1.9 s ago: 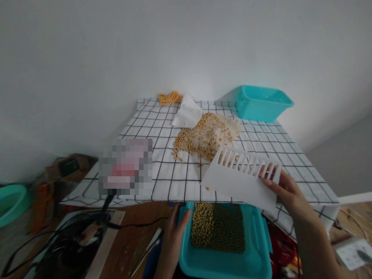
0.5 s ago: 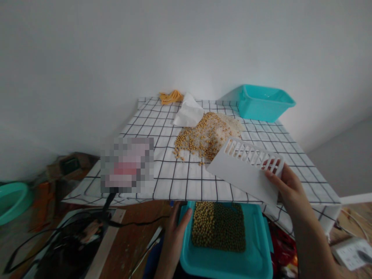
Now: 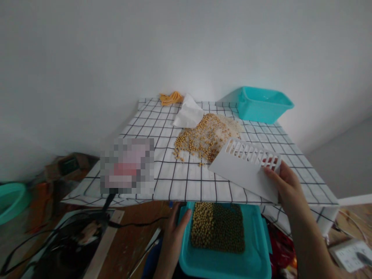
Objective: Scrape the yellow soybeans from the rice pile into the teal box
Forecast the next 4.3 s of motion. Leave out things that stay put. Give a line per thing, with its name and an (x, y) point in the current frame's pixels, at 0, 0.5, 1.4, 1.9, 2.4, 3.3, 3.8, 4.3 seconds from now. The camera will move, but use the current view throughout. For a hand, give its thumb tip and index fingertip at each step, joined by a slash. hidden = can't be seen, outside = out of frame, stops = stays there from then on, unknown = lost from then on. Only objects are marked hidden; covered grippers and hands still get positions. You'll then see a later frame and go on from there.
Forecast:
white slotted plastic scraper: (246, 167) (238, 159) (239, 161) (238, 161) (237, 164) (235, 164) (235, 165) (233, 168)
right hand: (265, 168)/(263, 160) (255, 163)/(253, 155) (255, 167)/(255, 158) (254, 168)/(254, 160) (253, 168)/(253, 161) (253, 169)/(252, 163) (253, 170)/(252, 168) (251, 173)/(251, 174)

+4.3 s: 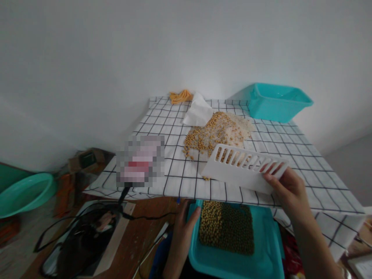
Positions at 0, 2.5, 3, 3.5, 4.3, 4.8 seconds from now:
white slotted plastic scraper: (244, 168) (247, 174) (260, 173) (257, 164) (247, 180) (269, 159)
right hand: (264, 174)/(263, 175) (268, 179)/(267, 173) (284, 176)/(284, 174) (278, 167)/(278, 166) (266, 179)/(264, 175) (291, 168)/(290, 163)

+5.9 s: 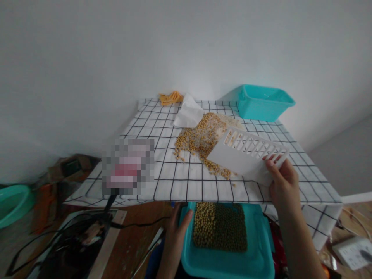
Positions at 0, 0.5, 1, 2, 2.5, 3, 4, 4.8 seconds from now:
white slotted plastic scraper: (247, 155) (246, 155) (246, 156) (244, 160) stops
small batch of yellow soybeans: (219, 170) (218, 172) (218, 174) (218, 179) (218, 180) stops

